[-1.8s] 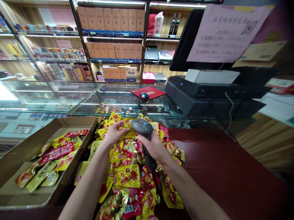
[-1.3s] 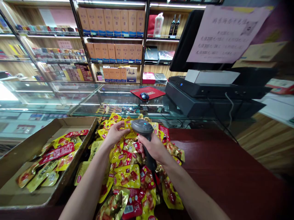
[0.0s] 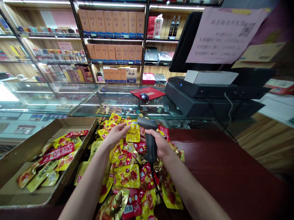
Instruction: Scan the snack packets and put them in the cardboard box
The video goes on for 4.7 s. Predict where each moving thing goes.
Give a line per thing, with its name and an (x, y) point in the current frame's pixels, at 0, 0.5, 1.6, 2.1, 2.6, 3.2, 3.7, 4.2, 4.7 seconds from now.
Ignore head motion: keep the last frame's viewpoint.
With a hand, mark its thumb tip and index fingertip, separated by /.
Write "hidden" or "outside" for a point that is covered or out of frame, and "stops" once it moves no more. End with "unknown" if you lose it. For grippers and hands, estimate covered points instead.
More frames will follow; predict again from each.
black handheld barcode scanner: (150, 136) (125, 137) (150, 135) (155, 137) (152, 133) (140, 145) (132, 152) stops
yellow snack packet: (133, 131) (111, 127) (61, 142) stops
red snack packet: hidden hidden (134, 132) (140, 128) (136, 127) (123, 121) (122, 122) (121, 124) (121, 124)
left hand: (131, 126)/(132, 125) (91, 119)/(105, 122) (127, 119)/(129, 123) (136, 127)/(136, 124) (136, 135)/(138, 127) (126, 124)/(125, 125) (124, 125)/(123, 123) stops
right hand: (145, 131)/(143, 128) (118, 125)/(117, 126) (144, 125)/(143, 127) (150, 128)/(149, 129) (147, 127)/(143, 125) (131, 142)/(133, 143) (124, 151)/(125, 146) stops

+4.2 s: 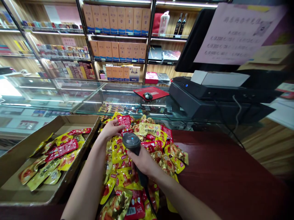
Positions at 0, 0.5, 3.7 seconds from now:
red snack packet: (124, 123) (125, 124) (55, 153)
left hand: (128, 126)/(126, 124) (129, 127)/(126, 125) (140, 124)/(136, 119)

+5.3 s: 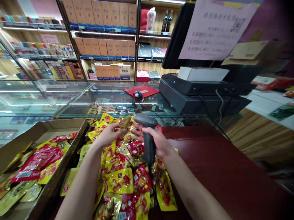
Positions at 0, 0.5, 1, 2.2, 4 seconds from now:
black handheld barcode scanner: (148, 134) (134, 145) (132, 149) (139, 139) (116, 142)
large pale gold snack packet: (125, 124) (115, 123) (117, 122) (121, 126) (24, 170)
left hand: (127, 131)/(129, 127) (116, 124)/(113, 123) (116, 123)/(114, 121) (120, 126)/(118, 125) (84, 131)/(93, 138)
right hand: (142, 129)/(140, 126) (125, 145)/(128, 146) (122, 147)/(125, 145) (132, 136)/(132, 132) (108, 134)/(107, 138)

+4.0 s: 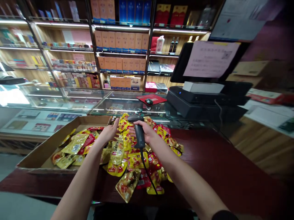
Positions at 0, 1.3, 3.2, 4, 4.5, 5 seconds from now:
black handheld barcode scanner: (139, 130) (150, 132) (143, 139) (135, 121) (98, 120) (131, 134)
small yellow snack packet: (123, 123) (134, 120) (132, 119) (119, 121) (91, 133) (91, 133)
left hand: (119, 119)/(120, 128) (138, 121)/(134, 120) (136, 119)/(133, 118) (117, 112)/(113, 112) (71, 110)/(74, 112) (119, 131)/(120, 132)
right hand: (134, 123)/(133, 126) (145, 128)/(143, 128) (136, 137)/(136, 137) (128, 115)/(128, 116) (89, 115)/(91, 117) (124, 130)/(125, 131)

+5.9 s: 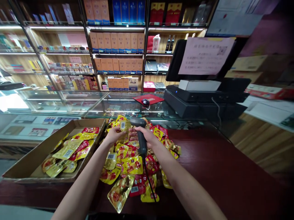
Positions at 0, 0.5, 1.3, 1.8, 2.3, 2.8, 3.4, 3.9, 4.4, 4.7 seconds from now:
black handheld barcode scanner: (141, 134) (138, 133) (138, 134) (139, 134) (133, 131) (81, 132) (112, 135) (155, 147) (151, 162) (153, 159)
small pale gold snack packet: (124, 126) (131, 121) (131, 121) (132, 121) (123, 131) (76, 133) (70, 143) stops
yellow snack packet with red picture: (132, 165) (132, 165) (132, 165) (132, 165) (132, 165) (132, 165) (132, 165) (132, 165) (135, 167) (134, 158)
left hand: (128, 132)/(127, 130) (133, 126)/(132, 125) (133, 128)/(133, 125) (134, 128)/(133, 126) (118, 122)/(121, 126) (53, 121)/(66, 127) (91, 122)/(98, 127) (133, 136)/(134, 138) (136, 175)/(132, 163) (137, 170)/(134, 155)
right hand: (135, 129)/(133, 128) (132, 130)/(134, 133) (130, 131)/(133, 134) (132, 130)/(133, 133) (126, 124)/(128, 126) (70, 127)/(76, 129) (103, 128)/(106, 130) (148, 140)/(148, 141) (144, 157)/(144, 153) (148, 150)/(146, 149)

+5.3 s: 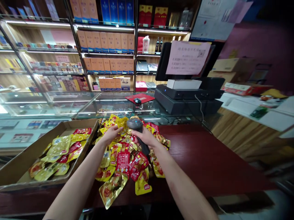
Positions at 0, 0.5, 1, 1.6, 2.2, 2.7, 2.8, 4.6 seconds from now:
black handheld barcode scanner: (138, 133) (135, 132) (132, 135) (129, 138) (129, 138) (134, 131) (136, 126) (146, 131)
yellow snack packet with red picture: (121, 125) (122, 120) (118, 119) (120, 120) (120, 121) (121, 121) (122, 121) (86, 135)
left hand: (124, 128)/(123, 130) (124, 122)/(121, 125) (120, 120)/(120, 121) (122, 121)/(120, 124) (121, 122)/(118, 125) (122, 122)/(121, 125) (123, 121)/(122, 123) (128, 122)/(129, 126)

